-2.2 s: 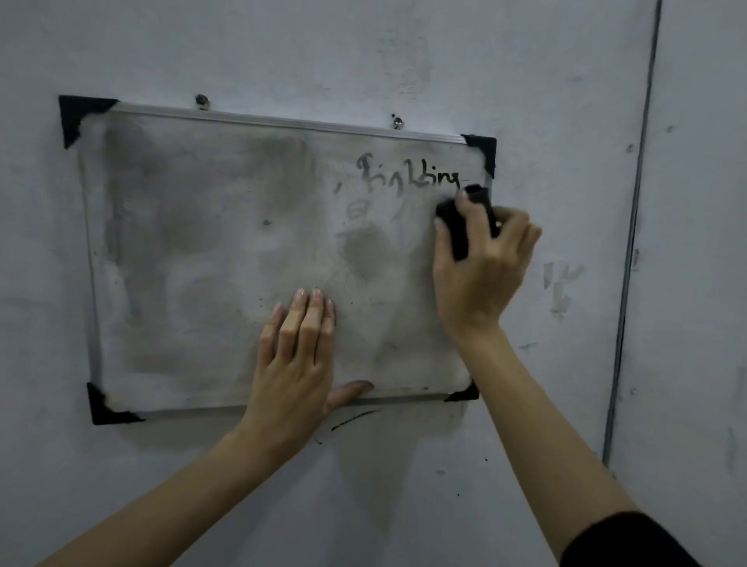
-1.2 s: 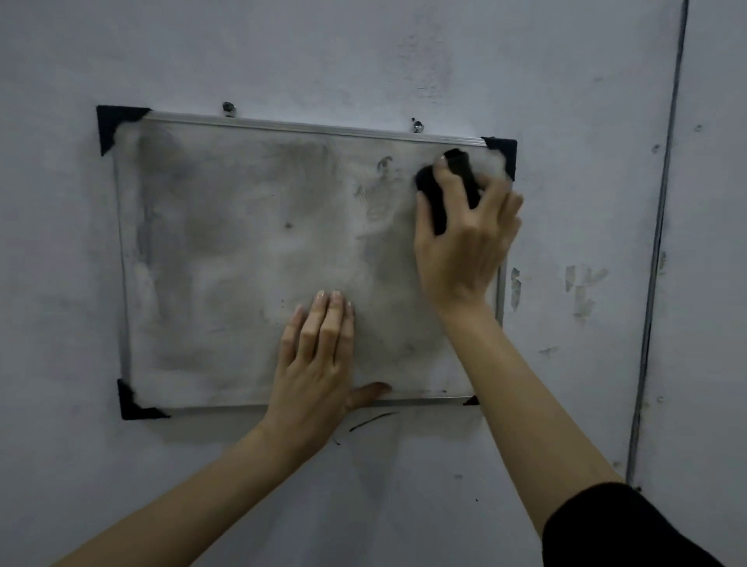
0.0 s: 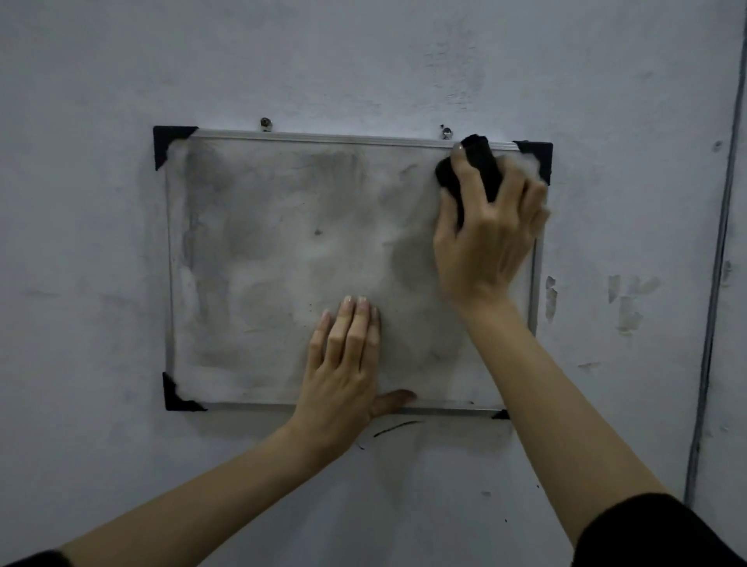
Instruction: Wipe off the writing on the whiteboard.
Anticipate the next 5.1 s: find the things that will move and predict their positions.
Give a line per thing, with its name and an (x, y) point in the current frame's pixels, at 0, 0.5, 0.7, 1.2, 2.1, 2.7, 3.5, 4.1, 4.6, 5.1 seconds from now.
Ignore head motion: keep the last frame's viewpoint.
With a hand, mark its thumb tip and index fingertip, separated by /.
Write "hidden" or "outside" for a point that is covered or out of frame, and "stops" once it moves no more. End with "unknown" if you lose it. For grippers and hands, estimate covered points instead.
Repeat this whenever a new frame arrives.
black board eraser: (469, 175) (447, 181) (516, 189) (488, 168) (516, 176) (478, 270) (422, 163) (386, 208) (261, 231) (205, 186)
left hand: (414, 376)/(364, 304) (412, 377)/(365, 303) (414, 376)/(364, 304) (412, 377)/(363, 303) (411, 378)/(365, 304) (412, 379)/(366, 304) (318, 357)/(279, 287) (247, 346)/(214, 283) (219, 320)/(186, 266) (219, 346)/(180, 274)
right hand: (453, 189)/(460, 158) (443, 200)/(445, 167) (492, 191)/(510, 165) (483, 188)/(482, 151) (500, 189)/(510, 154) (462, 276)/(469, 249) (401, 174)/(413, 139) (376, 218)/(381, 184) (262, 250)/(244, 215) (202, 214)/(195, 172)

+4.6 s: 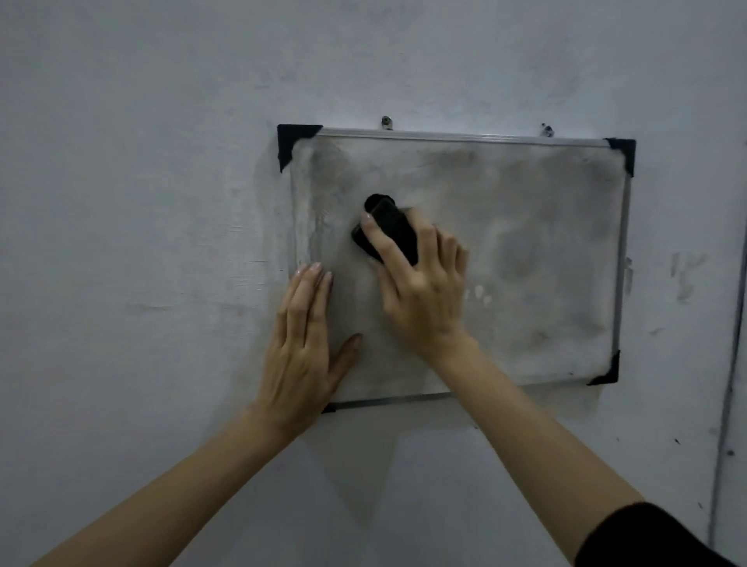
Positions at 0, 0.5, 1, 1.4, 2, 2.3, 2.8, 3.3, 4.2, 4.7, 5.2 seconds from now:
black board eraser: (386, 230) (330, 188) (506, 239) (336, 240) (335, 313) (333, 240) (516, 292) (410, 287) (442, 334) (562, 323) (335, 373)
left hand: (356, 320)/(318, 269) (356, 346)/(299, 278) (358, 354)/(296, 279) (348, 343)/(290, 288) (295, 341)/(280, 304) (294, 348)/(279, 309) (293, 347)/(280, 310) (291, 350)/(279, 310) (294, 346)/(282, 312) (284, 354)/(280, 315) (299, 348)/(281, 316)
right hand: (383, 249)/(372, 215) (322, 215)/(323, 173) (477, 235)/(503, 213) (328, 256)/(325, 222) (335, 324)/(317, 293) (330, 258)/(320, 225) (492, 291)/(512, 266) (398, 300)/(403, 270) (440, 348)/(434, 316) (534, 321)/(560, 300) (345, 379)/(318, 356)

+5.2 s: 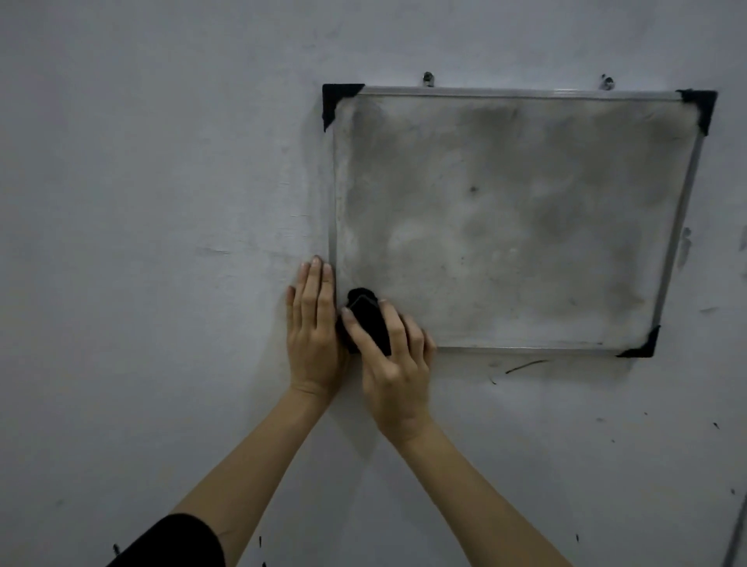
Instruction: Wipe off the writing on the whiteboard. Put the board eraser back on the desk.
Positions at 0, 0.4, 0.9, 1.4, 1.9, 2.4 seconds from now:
black board eraser: (364, 321) (374, 292) (410, 327) (581, 431) outside outside
left hand: (334, 297)/(320, 267) (323, 303)/(317, 269) (332, 325)/(320, 278) (528, 463)/(538, 426) outside outside
right hand: (373, 328)/(350, 304) (379, 302)/(362, 275) (418, 351)/(395, 314) (557, 440)/(588, 406) outside outside

